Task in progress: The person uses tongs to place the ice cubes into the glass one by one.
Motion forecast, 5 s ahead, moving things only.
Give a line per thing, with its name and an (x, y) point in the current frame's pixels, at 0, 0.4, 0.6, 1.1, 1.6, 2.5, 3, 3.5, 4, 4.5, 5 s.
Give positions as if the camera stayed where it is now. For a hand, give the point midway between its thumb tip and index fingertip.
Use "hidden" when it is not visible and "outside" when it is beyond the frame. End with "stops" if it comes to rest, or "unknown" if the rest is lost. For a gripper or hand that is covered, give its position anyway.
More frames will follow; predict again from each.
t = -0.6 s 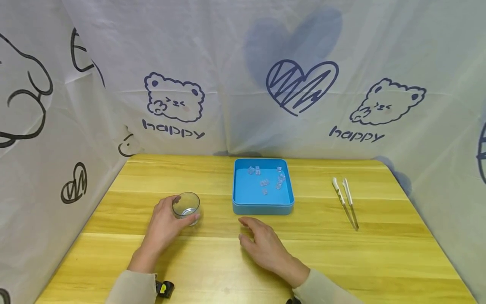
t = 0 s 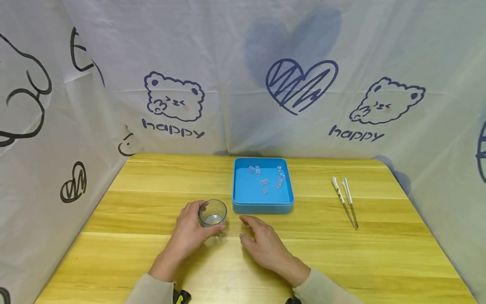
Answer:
clear drinking glass: (213, 215) (229, 220) (236, 222) (248, 224) (257, 227) stops
left hand: (215, 211) (230, 216) (236, 217) (247, 220) (256, 223) stops
right hand: (240, 220) (245, 221) (249, 223) (259, 225) (268, 228) (270, 230) (274, 227) (287, 217) (304, 206) (318, 199) (339, 193)

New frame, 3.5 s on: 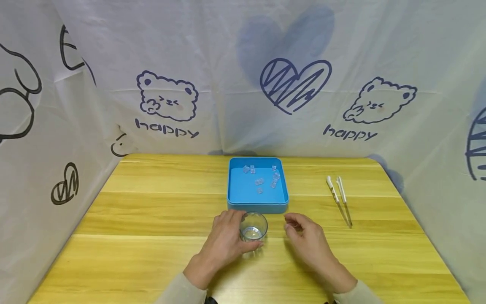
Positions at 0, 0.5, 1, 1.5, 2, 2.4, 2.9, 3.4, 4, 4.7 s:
right hand: (281, 217) (298, 205) (312, 198) (333, 192) (337, 206) (336, 209) (336, 209) (336, 208) (339, 204) (340, 201)

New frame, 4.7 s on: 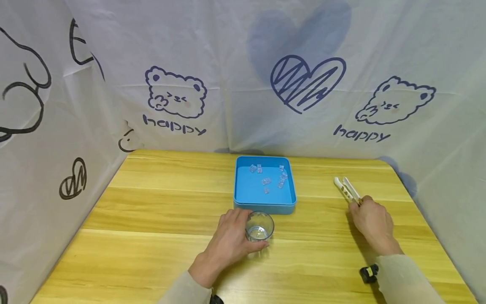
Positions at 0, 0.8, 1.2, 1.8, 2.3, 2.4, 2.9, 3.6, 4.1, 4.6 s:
white-tipped metal tongs: (354, 198) (348, 195) (337, 189) (325, 183) (305, 186) (301, 188) (292, 191) (288, 193) stops
right hand: (349, 204) (345, 197) (336, 192) (326, 187) (307, 190) (304, 191) (293, 195) (291, 198) stops

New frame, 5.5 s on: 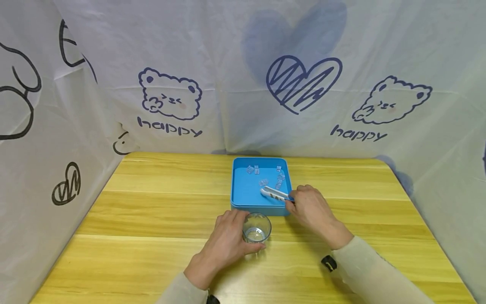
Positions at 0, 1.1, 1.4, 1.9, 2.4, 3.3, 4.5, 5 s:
white-tipped metal tongs: (285, 197) (291, 204) (288, 217) (285, 226) (284, 230) (284, 230) (285, 230) (292, 209)
small clear ice cube: (264, 192) (264, 196) (258, 210) (255, 220) (254, 224) (256, 235) stops
right hand: (287, 201) (294, 209) (292, 220) (289, 229) (287, 231) (288, 231) (290, 230) (295, 212)

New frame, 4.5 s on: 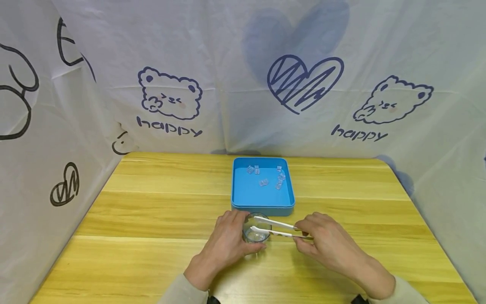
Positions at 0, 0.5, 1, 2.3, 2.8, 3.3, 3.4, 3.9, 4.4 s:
white-tipped metal tongs: (286, 231) (293, 209) (297, 189) (283, 186) (281, 186) (279, 189) stops
right hand: (291, 231) (296, 213) (300, 194) (287, 192) (284, 192) stops

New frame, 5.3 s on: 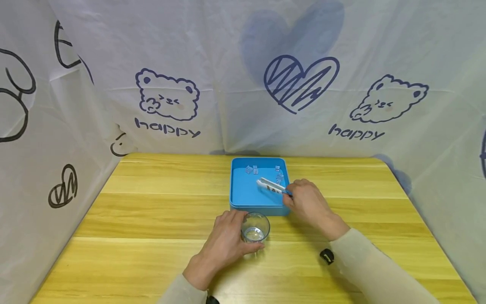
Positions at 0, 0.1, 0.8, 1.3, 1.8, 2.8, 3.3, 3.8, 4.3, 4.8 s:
white-tipped metal tongs: (282, 190) (282, 190) (286, 191) (290, 196) (286, 210) (285, 228) (286, 229) (285, 229) (288, 226) (288, 208)
small clear ice cube: (260, 182) (260, 181) (263, 181) (264, 184) (258, 200) (256, 220) (256, 222) (254, 235) hidden hidden
right hand: (286, 195) (286, 196) (288, 196) (290, 198) (291, 213) (290, 230) (291, 231) (290, 231) (291, 228) (290, 211)

